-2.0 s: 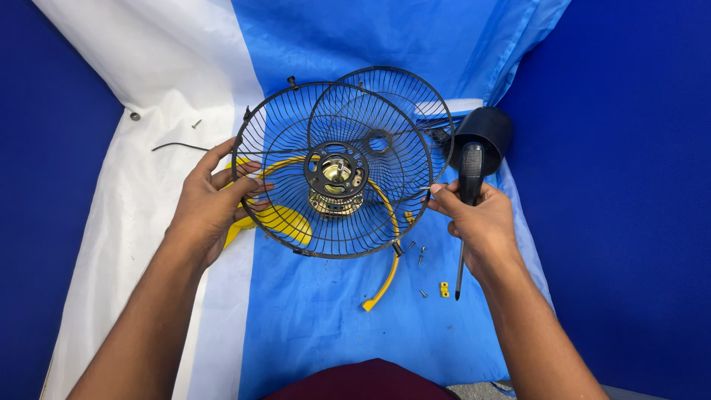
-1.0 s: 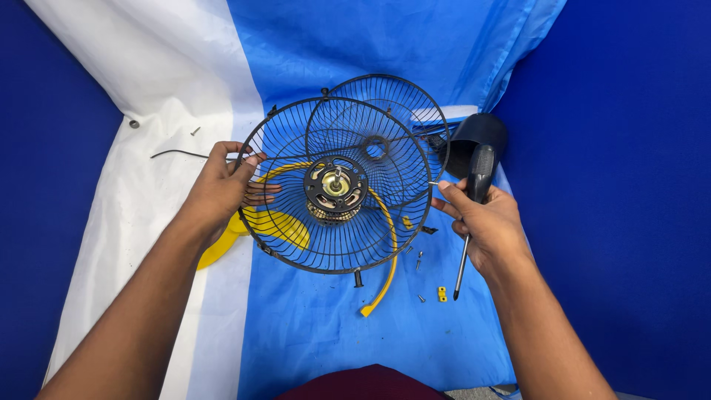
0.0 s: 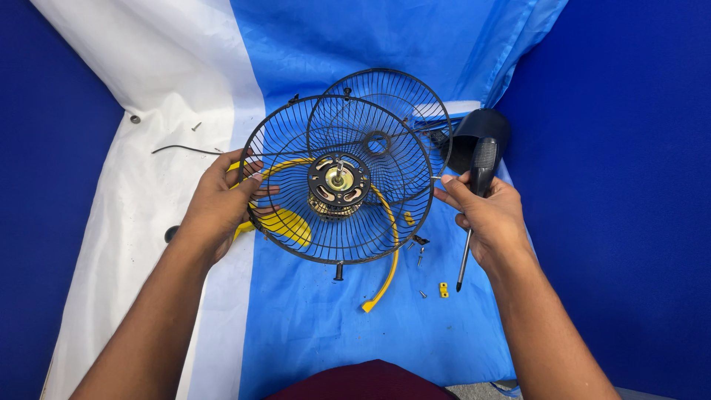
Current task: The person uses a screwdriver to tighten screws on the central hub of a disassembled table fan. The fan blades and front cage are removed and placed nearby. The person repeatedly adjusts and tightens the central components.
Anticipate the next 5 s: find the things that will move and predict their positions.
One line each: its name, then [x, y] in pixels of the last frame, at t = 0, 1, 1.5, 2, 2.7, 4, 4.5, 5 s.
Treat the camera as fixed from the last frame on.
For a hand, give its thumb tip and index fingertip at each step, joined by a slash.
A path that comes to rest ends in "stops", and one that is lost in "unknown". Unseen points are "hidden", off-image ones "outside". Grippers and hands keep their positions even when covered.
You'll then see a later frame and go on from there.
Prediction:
black-handled screwdriver: [479, 190] [476, 196] [422, 168] [348, 184] [337, 193] [347, 179] [352, 171] [363, 108]
left hand: [258, 175]/[254, 155] [250, 168]/[253, 147] [249, 158]/[232, 141] [244, 185]/[224, 170] [260, 198]/[240, 182] [265, 200]/[246, 181] [266, 200]/[242, 180] [325, 190]/[320, 170]
right hand: [446, 180]/[459, 182] [444, 187]/[455, 191] [398, 176]/[413, 168] [341, 195]/[338, 173] [332, 202]/[332, 189] [335, 196]/[338, 179] [334, 193]/[351, 179] [342, 93]/[345, 57]

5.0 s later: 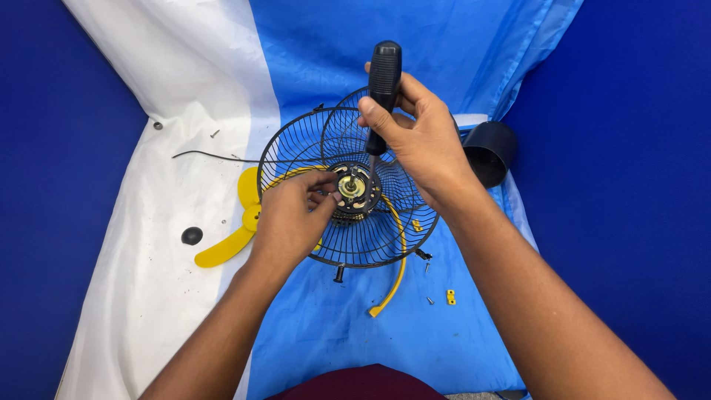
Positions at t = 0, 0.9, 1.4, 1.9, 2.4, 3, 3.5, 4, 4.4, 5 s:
black-handled screwdriver: [380, 117] [374, 126] [376, 121] [373, 125] [370, 125] [366, 126] [359, 132] [344, 130] [361, 132] [351, 128]
left hand: [339, 194]/[335, 175] [354, 217]/[347, 201] [348, 214]/[346, 199] [343, 208]/[343, 195] [342, 207]/[341, 194] [344, 207]/[343, 193] [352, 199]/[345, 189] [346, 198]/[347, 186] [358, 198]/[351, 184] [347, 192]/[347, 183]
right hand: [362, 102]/[365, 70] [356, 123]/[372, 89] [357, 119]/[374, 81] [354, 123]/[371, 84] [350, 125]/[368, 85] [346, 127]/[361, 87] [330, 142]/[362, 110] [348, 123]/[348, 60] [341, 123]/[361, 61] [347, 121]/[362, 70]

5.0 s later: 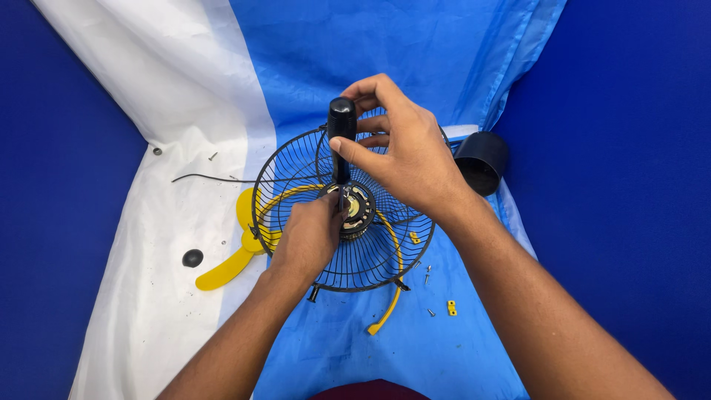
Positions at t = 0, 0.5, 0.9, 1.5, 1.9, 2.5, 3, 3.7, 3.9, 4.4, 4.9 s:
black-handled screwdriver: [341, 151] [346, 154] [343, 153] [339, 158] [350, 160] [341, 161] [348, 163] [344, 165] [351, 162] [339, 169] [328, 168]
left hand: [343, 212]/[342, 202] [343, 218]/[342, 199] [341, 216]/[342, 202] [342, 218]/[341, 200] [341, 219]/[343, 204] [338, 215]/[338, 201] [342, 218]/[339, 205] [347, 222]/[342, 210] [345, 220]/[342, 209] [344, 227]/[337, 211] [336, 226]/[333, 217]
right hand: [336, 145]/[349, 95] [326, 147]/[334, 85] [338, 139]/[342, 95] [342, 148]/[326, 97] [330, 146]/[365, 109] [339, 154]/[333, 105] [325, 155]/[347, 109] [321, 156]/[360, 129] [325, 156]/[337, 112] [317, 170]/[329, 131] [319, 164]/[303, 118]

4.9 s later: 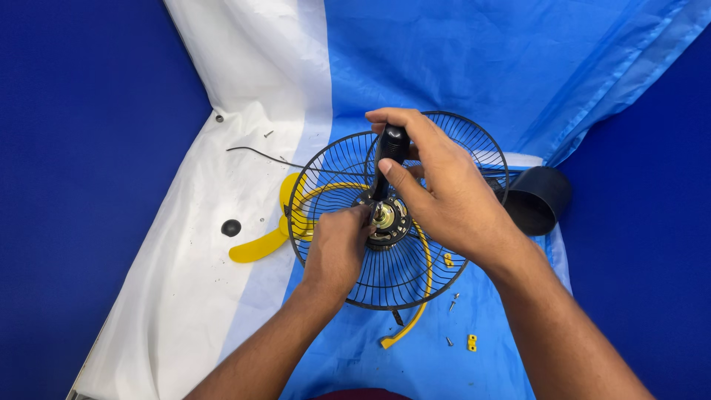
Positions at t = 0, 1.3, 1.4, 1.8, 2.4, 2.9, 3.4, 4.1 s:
black-handled screwdriver: [387, 171] [392, 174] [396, 172] [404, 172] [402, 166] [414, 164] [410, 164] [419, 170]
right hand: [379, 166]/[373, 116] [368, 182]/[375, 139] [373, 181]/[380, 139] [387, 186]/[391, 134] [375, 171]/[406, 131] [396, 174]/[401, 105] [383, 172]/[412, 134] [395, 174]/[416, 116]

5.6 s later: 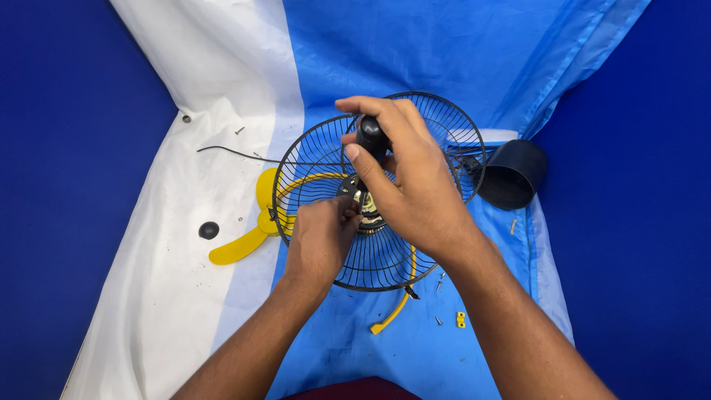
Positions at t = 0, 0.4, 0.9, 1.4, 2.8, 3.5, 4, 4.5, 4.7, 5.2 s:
black-handled screwdriver: [368, 153] [376, 161] [364, 157] [362, 148] [356, 160] [346, 166] [361, 159] [352, 168] [356, 165] [364, 160]
left hand: [358, 218]/[356, 206] [361, 219]/[355, 206] [361, 218]/[356, 210] [361, 216]/[356, 214] [365, 220]/[354, 213] [345, 214]/[347, 215] [359, 217]/[350, 212] [339, 215]/[345, 219] [347, 220]/[344, 225] [356, 220]/[351, 213]
right hand: [351, 151]/[345, 106] [339, 156]/[349, 132] [338, 175]/[331, 112] [326, 167]/[333, 109] [330, 173]/[337, 129] [331, 185]/[316, 126] [332, 173]/[346, 129] [341, 190]/[332, 125] [340, 186]/[336, 129] [336, 175]/[352, 131]

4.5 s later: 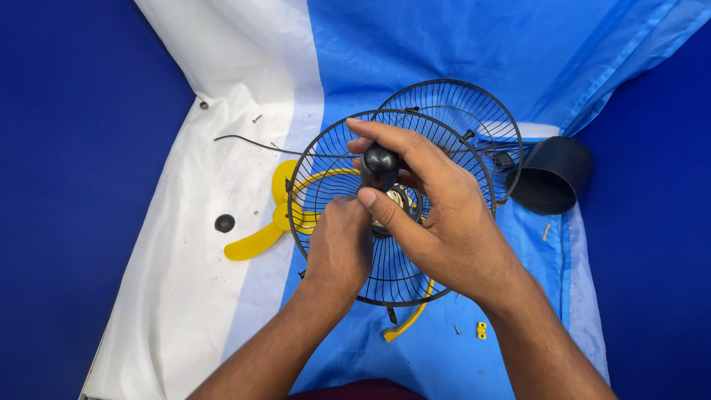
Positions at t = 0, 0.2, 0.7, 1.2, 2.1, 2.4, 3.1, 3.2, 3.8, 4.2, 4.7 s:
black-handled screwdriver: [379, 174] [383, 170] [392, 164] [393, 150] [407, 163] [403, 171] [402, 171] [399, 173] [388, 169] [401, 166] [405, 164]
left hand: [360, 216]/[366, 220] [368, 220]/[364, 225] [378, 222]/[373, 214] [376, 218]/[377, 208] [361, 223]/[360, 204] [359, 225]/[358, 206] [373, 233]/[369, 206] stops
right hand: [364, 199]/[358, 125] [363, 193]/[362, 128] [359, 179]/[380, 130] [366, 163]/[379, 91] [390, 156]/[409, 110] [384, 176]/[397, 122] [387, 177]/[387, 103] [382, 179]/[382, 125] [381, 164]/[356, 90] [375, 136]/[365, 104] [361, 132]/[360, 97]

